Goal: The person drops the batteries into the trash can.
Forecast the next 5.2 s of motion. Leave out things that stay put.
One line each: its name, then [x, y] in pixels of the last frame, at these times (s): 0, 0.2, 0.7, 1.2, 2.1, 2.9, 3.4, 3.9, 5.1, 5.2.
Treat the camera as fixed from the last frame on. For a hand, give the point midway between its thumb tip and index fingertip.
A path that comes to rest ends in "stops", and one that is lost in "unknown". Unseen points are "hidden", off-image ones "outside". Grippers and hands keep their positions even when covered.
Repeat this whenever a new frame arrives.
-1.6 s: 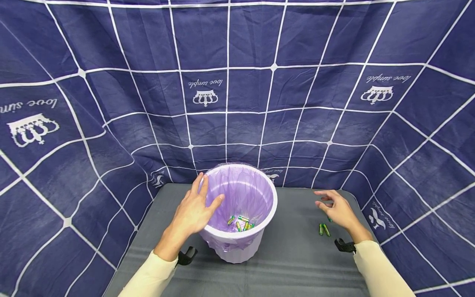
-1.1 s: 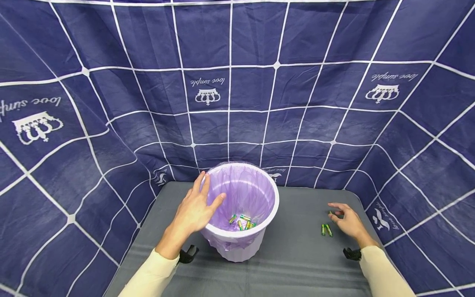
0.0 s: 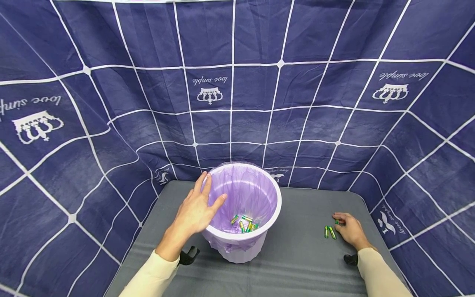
green and gold battery: [338, 222] [338, 223] [339, 223] [341, 215] [325, 192] [289, 170] [258, 161] [242, 161] hidden hidden
right hand: [335, 224] [335, 225] [338, 225] [340, 216] [323, 193] [286, 171] [254, 163] [236, 162] [272, 168] [277, 169]

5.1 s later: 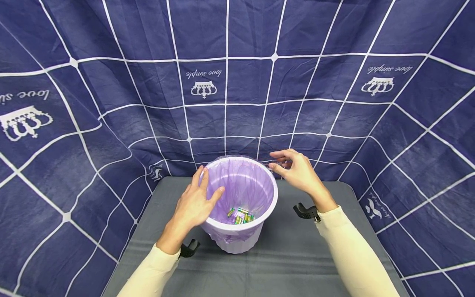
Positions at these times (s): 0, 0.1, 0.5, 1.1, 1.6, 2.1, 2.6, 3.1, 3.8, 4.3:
right hand: [268, 161] [273, 162] [293, 170] [312, 193] [319, 213] [321, 224] [322, 227] [324, 226] [324, 227] [323, 220]

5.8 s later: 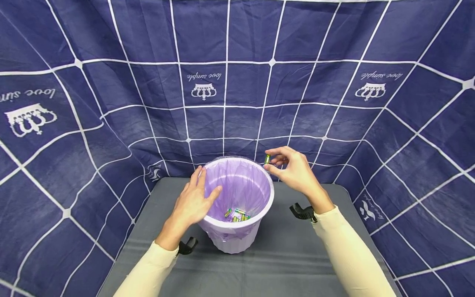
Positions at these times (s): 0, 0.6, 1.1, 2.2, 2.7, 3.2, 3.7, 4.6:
green and gold battery: [314, 220] [314, 220] [314, 220] [314, 220] [314, 220] [313, 219] [312, 220] [305, 202]
right hand: [263, 161] [237, 159] [251, 162] [305, 192] [309, 219] [309, 223] [310, 224] [301, 205]

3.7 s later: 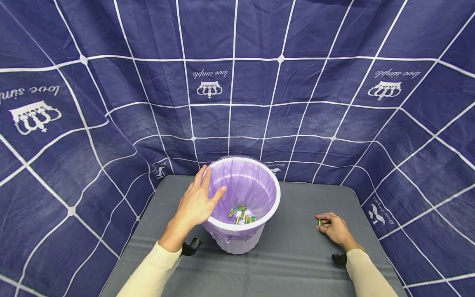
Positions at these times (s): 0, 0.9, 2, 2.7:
green and gold battery: [319, 223] [312, 204] [265, 158] [245, 157]
right hand: [316, 226] [308, 207] [258, 160] [236, 159]

